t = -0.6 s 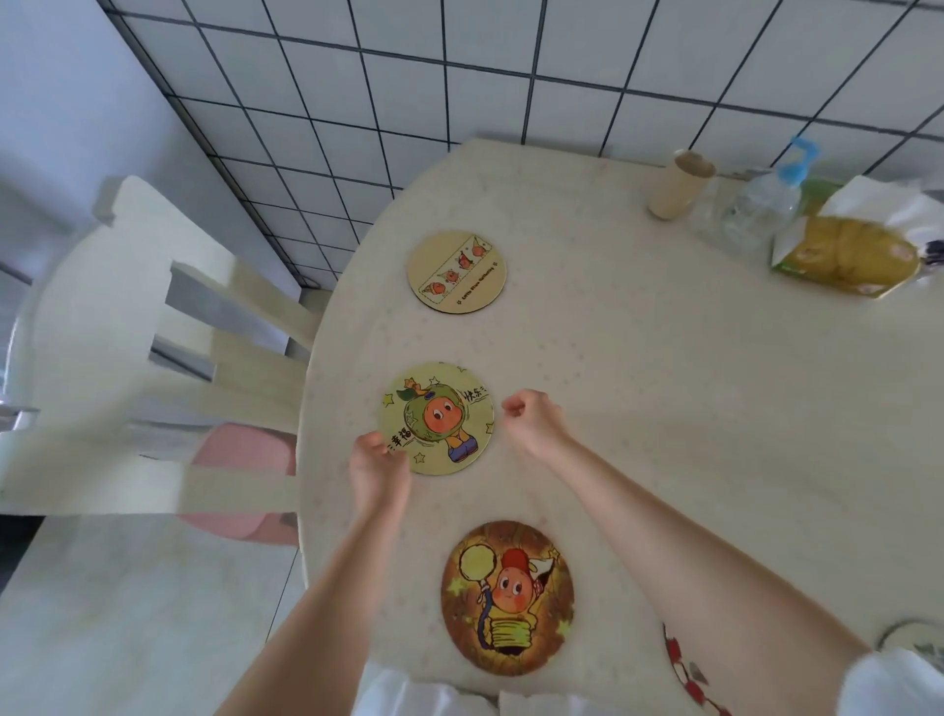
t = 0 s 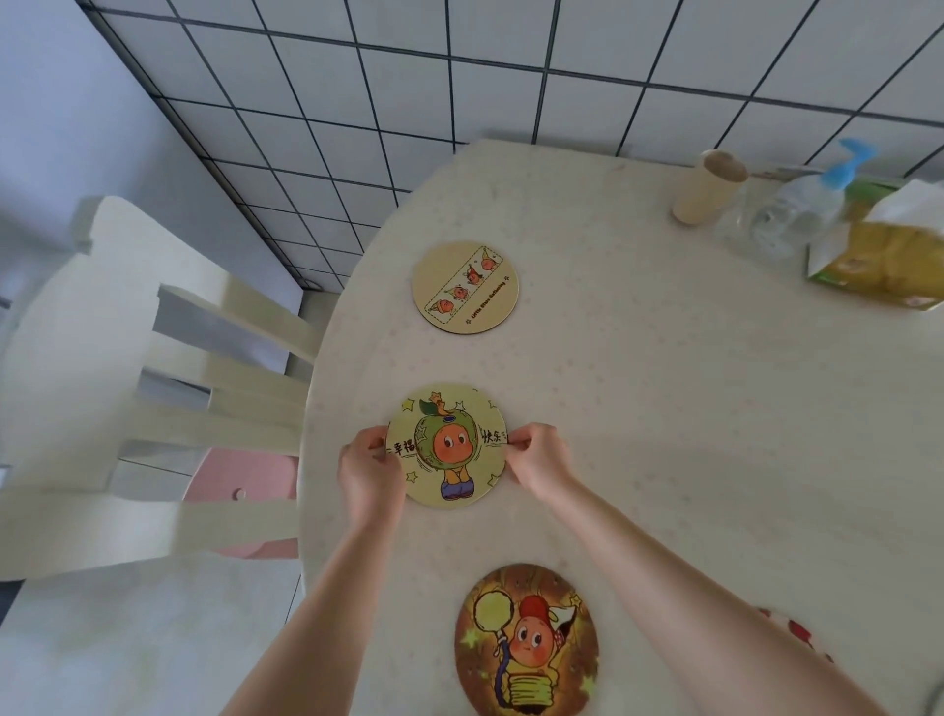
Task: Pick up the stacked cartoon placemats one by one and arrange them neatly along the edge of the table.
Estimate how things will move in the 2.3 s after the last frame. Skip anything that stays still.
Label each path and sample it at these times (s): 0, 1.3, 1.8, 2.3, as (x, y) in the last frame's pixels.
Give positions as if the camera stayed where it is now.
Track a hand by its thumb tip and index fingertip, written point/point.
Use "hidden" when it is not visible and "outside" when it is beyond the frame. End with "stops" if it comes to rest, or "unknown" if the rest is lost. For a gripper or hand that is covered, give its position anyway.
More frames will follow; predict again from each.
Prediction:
tan round placemat with cartoon strip: (466, 288) (466, 282) (468, 267) (468, 271)
left hand: (379, 463)/(394, 431) (425, 323)/(422, 306) (421, 276)/(422, 253) (417, 267)/(427, 251)
right hand: (508, 448)/(502, 450) (521, 264)/(519, 262) (519, 276)/(518, 273) (520, 295)/(511, 293)

